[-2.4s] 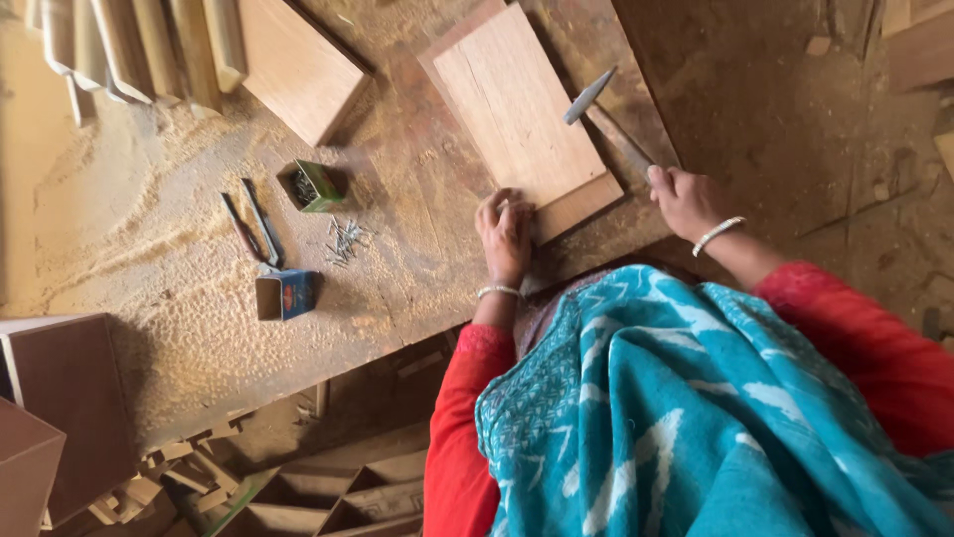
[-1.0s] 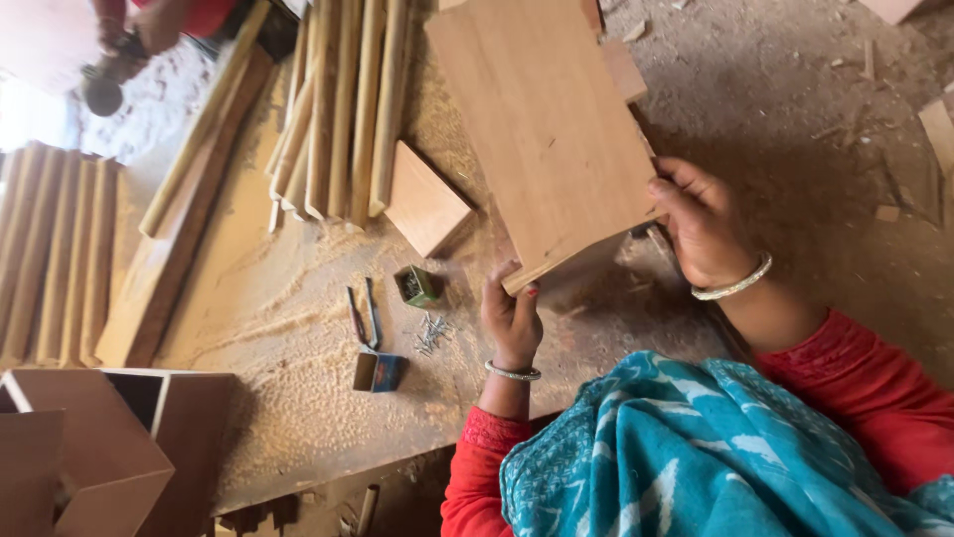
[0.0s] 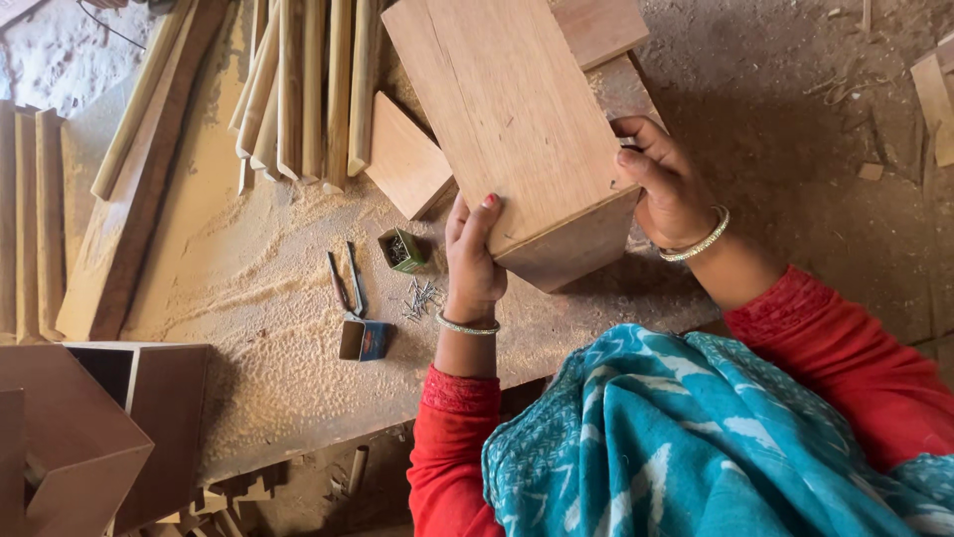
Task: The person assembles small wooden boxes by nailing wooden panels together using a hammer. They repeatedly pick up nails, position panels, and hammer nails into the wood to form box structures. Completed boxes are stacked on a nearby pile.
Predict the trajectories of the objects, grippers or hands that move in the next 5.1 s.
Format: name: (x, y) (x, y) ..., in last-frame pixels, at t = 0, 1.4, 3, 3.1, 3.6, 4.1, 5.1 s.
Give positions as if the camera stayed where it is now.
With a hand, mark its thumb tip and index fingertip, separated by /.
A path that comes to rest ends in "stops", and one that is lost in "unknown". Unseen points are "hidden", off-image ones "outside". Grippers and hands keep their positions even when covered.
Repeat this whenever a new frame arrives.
pale plywood panel: (507, 112) (538, 262) hidden hidden hidden hidden hidden
open wooden drawer box: (10, 462) hidden outside outside outside outside outside
left hand: (490, 201)/(492, 172) (579, 299)/(533, 279) unknown
right hand: (628, 156)/(607, 134) (544, 289)/(536, 267) outside/(8, 479) outside/(12, 480) (201, 416)/(233, 406) outside/(306, 527) (251, 514)/(203, 526)

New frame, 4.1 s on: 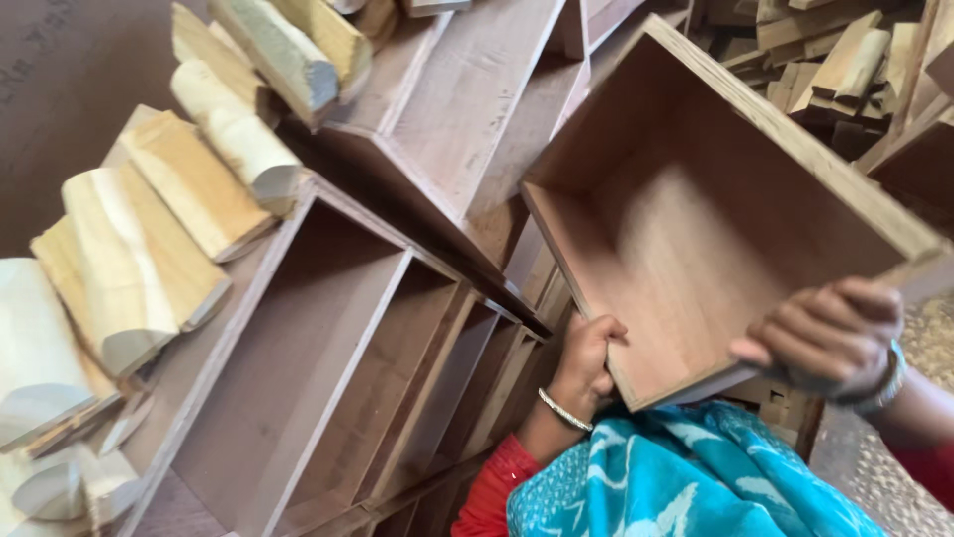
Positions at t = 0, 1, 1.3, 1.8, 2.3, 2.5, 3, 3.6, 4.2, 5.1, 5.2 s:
open wooden drawer box: (715, 224) (649, 203) (608, 128) (588, 131) (567, 129) (551, 135) (460, 117) (329, 99) (356, 131) (400, 117) (407, 122)
left hand: (621, 319)/(618, 291) (508, 292)/(497, 251) (463, 307)/(501, 277) (479, 286)/(483, 269) (480, 296)/(481, 281) (473, 298)/(475, 284) (425, 278)/(437, 264) (391, 265)/(328, 278) (401, 239)/(354, 244) (409, 254)/(371, 266) (408, 256)/(372, 271)
right hand: (731, 336)/(761, 323) (759, 201)/(755, 128) (726, 152)/(723, 97) (693, 178)/(706, 119) (680, 190)/(696, 130) (666, 187)/(684, 123) (613, 148)/(633, 78) (488, 127)/(534, 84) (490, 98)/(514, 94) (516, 108)/(539, 92) (513, 111)/(536, 94)

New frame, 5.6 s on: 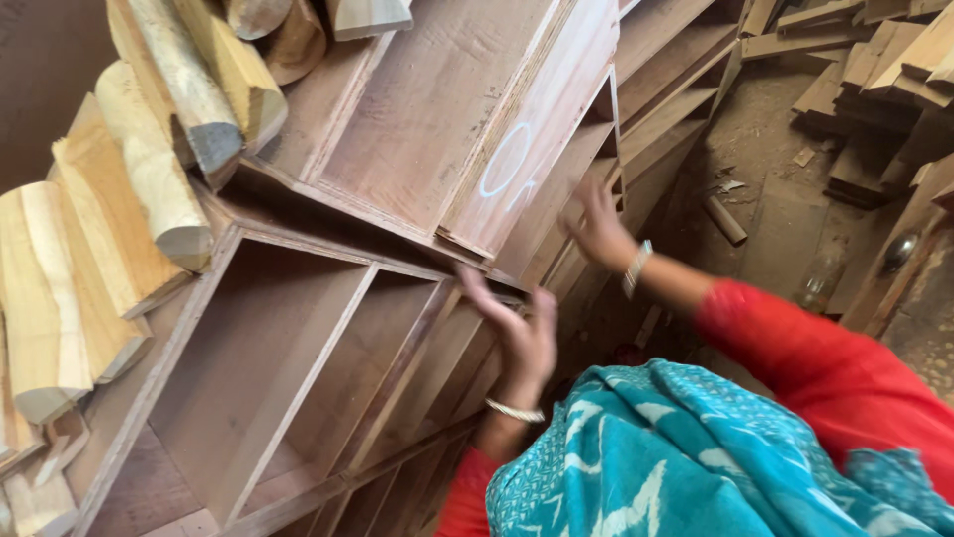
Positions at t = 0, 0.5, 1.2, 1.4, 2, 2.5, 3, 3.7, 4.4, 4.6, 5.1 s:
left hand: (537, 295)/(462, 275) (569, 299)/(538, 262) outside (621, 138)/(632, 151) (698, 319)/(700, 317) (774, 503)/(789, 469) (779, 521)/(801, 482) (782, 517)/(808, 473) (793, 510)/(831, 475) (804, 514)/(845, 483) (787, 502)/(842, 469)
right hand: (561, 219)/(574, 182) (609, 286)/(614, 267) (689, 296)/(691, 288) (690, 344)/(693, 334) outside outside outside outside outside outside outside

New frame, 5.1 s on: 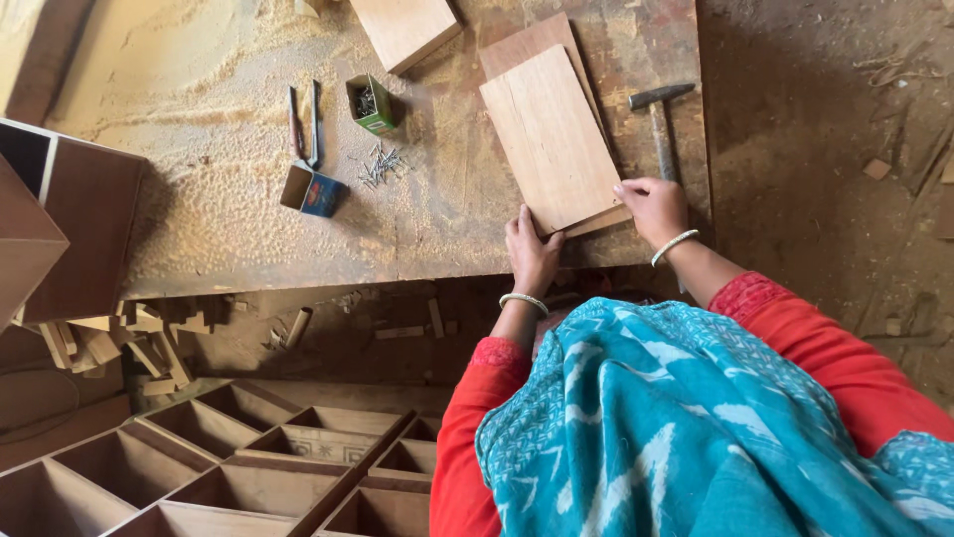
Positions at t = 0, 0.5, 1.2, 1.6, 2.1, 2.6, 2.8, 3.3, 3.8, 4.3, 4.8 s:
pale plywood panel: (550, 140) (565, 160) outside (515, 0) (530, 2) outside outside outside outside outside outside
darker brown plywood panel: (559, 116) (570, 151) (571, 217) (566, 213) (571, 203) (569, 198) (570, 193) (569, 185) (567, 184) (563, 176) (557, 170)
left hand: (562, 232)/(519, 202) (549, 251)/(522, 210) (515, 179)/(506, 158) (506, 173)/(498, 127) (490, 115)/(500, 86) (502, 120)/(509, 83) (507, 120)/(514, 85) (509, 121)/(515, 81) (512, 122)/(518, 84) (515, 120)/(523, 84) (534, 119)/(538, 65)
right hand: (616, 189)/(622, 186) (628, 182)/(625, 182) (682, 38)/(663, 33) (634, 69)/(605, 68) (644, 79)/(606, 69) (665, 80)/(626, 60) (668, 80)/(630, 59) (670, 79)/(633, 63) (672, 81)/(635, 66) (677, 77)/(641, 59) (703, 67)/(671, 48)

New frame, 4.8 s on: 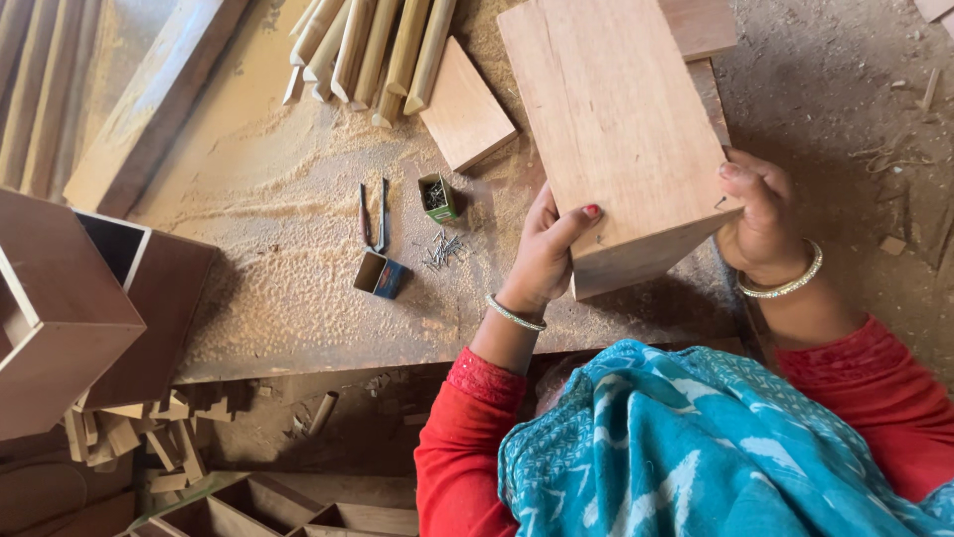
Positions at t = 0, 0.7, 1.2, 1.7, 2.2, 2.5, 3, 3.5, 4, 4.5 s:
hammer with wooden handle: (722, 275) (722, 275) (722, 275) (722, 275) (722, 275) (722, 275) (722, 275) (728, 279) (822, 129) (686, 239)
right hand: (732, 171)/(700, 155) (734, 163)/(693, 145) (734, 162)/(695, 144) (735, 162)/(693, 143) (738, 161)/(697, 143) (739, 161)/(697, 143) (738, 160)/(694, 141) (704, 223)/(718, 211) (789, 209)/(802, 191) (751, 290)/(772, 255)

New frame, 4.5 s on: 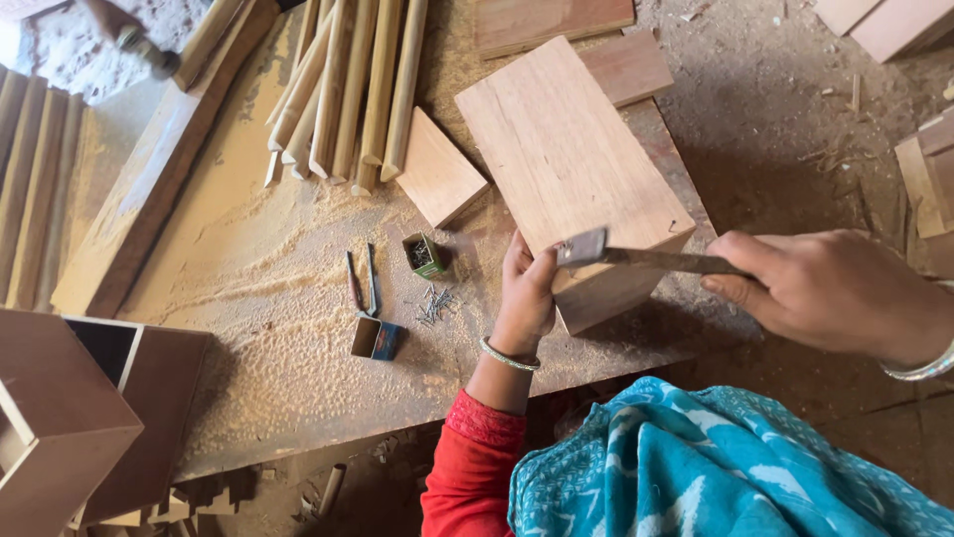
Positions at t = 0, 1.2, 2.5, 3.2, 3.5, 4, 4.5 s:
hammer with wooden handle: (648, 258) (637, 271) (656, 253) (738, 235) (691, 295) (679, 286) (684, 300)
pale plywood panel: (571, 161) (569, 171) (578, 179) (565, 182) (556, 182) (548, 185) (544, 188)
darker brown plywood panel: (619, 289) (612, 296) (628, 302) (614, 299) (599, 300) stops
left hand: (557, 248)/(553, 214) (555, 251)/(553, 221) (560, 254)/(556, 223) (552, 263)/(546, 230) (537, 262)/(533, 233) stops
right hand: (717, 296)/(729, 261) (747, 291)/(743, 265) (725, 288)/(751, 254) (734, 271)/(743, 252) (708, 299)/(727, 276) (697, 293)/(714, 272) (693, 293)/(705, 274)

